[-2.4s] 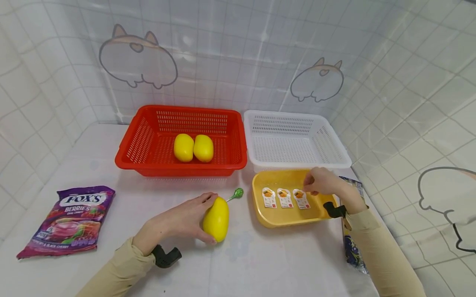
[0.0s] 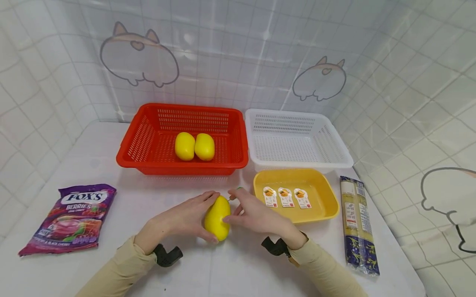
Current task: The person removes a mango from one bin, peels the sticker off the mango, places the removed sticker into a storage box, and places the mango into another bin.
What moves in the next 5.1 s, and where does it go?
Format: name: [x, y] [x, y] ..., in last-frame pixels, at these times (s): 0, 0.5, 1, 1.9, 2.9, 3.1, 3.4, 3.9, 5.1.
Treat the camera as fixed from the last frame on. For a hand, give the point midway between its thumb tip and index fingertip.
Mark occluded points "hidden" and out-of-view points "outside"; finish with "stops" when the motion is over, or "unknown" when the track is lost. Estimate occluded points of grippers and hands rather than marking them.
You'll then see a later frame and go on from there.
left hand: [212, 219] [212, 218] [211, 217] [194, 199] [155, 158] [142, 149] [129, 145] [124, 147] [120, 147]
right hand: [218, 207] [213, 209] [212, 210] [212, 210] [210, 213] [211, 213] [210, 213] [207, 214] [209, 210]

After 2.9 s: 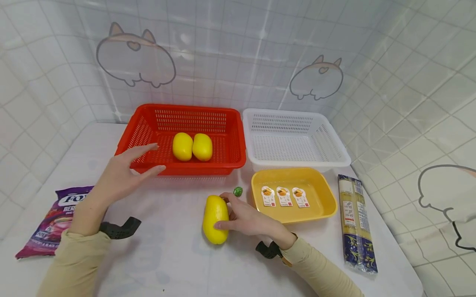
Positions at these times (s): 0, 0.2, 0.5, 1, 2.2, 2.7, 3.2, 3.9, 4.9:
yellow mango: [215, 219] [215, 220] [214, 220] [215, 221] [216, 218] [217, 216] [218, 213] [218, 205] [220, 177]
left hand: [152, 158] [139, 150] [126, 146] [122, 147] [117, 148] stops
right hand: [209, 213] [209, 213] [208, 213] [205, 214] [207, 210] [208, 208] [208, 206] [208, 196] [213, 168]

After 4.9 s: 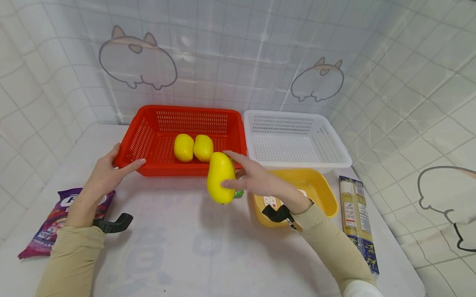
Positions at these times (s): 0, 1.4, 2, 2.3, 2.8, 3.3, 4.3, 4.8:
yellow mango: [221, 178] [219, 146] [217, 140] [216, 137] [216, 135] [217, 137] [222, 142] [222, 146]
right hand: [214, 169] [211, 137] [209, 130] [207, 128] [208, 126] [210, 128] [212, 133] [211, 137]

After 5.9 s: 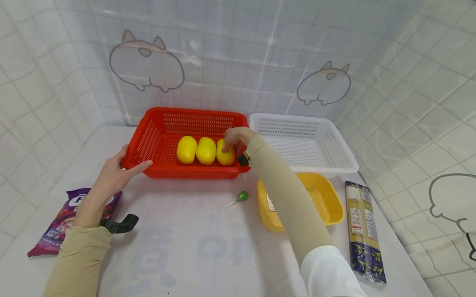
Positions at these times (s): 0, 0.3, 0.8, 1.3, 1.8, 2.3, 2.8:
right hand: [215, 143] [216, 143] [216, 140] [216, 139] [219, 144] [228, 153] [252, 162]

